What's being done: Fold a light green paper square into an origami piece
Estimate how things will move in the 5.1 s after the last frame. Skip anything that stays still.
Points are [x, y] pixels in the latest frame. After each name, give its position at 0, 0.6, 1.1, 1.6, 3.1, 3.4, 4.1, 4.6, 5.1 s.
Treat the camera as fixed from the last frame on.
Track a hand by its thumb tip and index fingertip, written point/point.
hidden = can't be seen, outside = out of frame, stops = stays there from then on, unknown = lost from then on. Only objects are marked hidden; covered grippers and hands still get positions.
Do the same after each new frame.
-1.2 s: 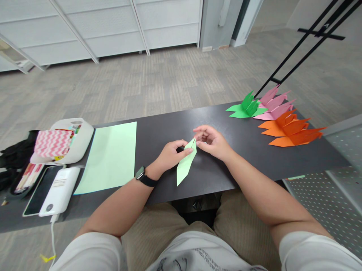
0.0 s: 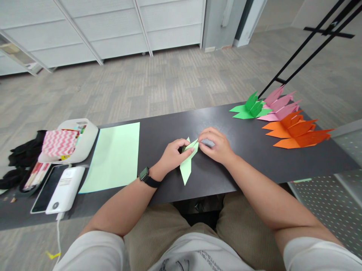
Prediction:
light green origami crane: [187, 159] [184, 158] [185, 158] [185, 157] [187, 151] [188, 152] [189, 157] [190, 158] [190, 161]
right hand: [201, 142]/[198, 143] [198, 146]/[196, 148] [197, 146]/[196, 149] [196, 146]/[195, 149] [195, 145]/[195, 147] [194, 146]/[194, 148] [190, 149]/[194, 152] stops

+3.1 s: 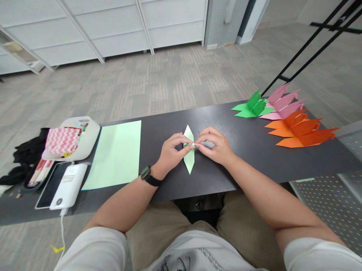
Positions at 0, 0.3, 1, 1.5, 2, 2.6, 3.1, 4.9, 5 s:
light green origami crane: [189, 150] [190, 151] [190, 155] [192, 156] [192, 159] [191, 158] [191, 156] hidden hidden
left hand: [195, 146]/[193, 145] [194, 146]/[193, 146] [193, 145]/[192, 147] [194, 145]/[191, 148] [193, 145]/[190, 146] [192, 144]/[189, 147] [190, 144]/[189, 138] [183, 136]/[186, 137] [183, 137]/[186, 138]

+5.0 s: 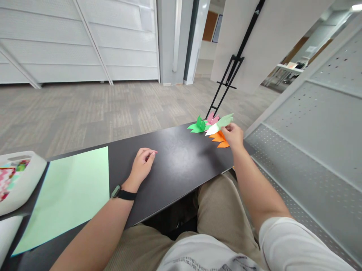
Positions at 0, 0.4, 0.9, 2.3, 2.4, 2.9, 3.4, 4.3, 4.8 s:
light green paper sheet: [68, 195] [68, 195] [68, 195] [68, 195] [68, 195] [68, 195] [68, 195] [75, 183] [49, 172]
left hand: [155, 153]/[157, 154] [156, 155]/[159, 156] [156, 156]/[159, 157] [156, 156]/[159, 154] [156, 156]/[159, 154] [156, 157]/[159, 154] [150, 153]/[152, 148] [95, 204]/[90, 199] [9, 209]/[22, 205]

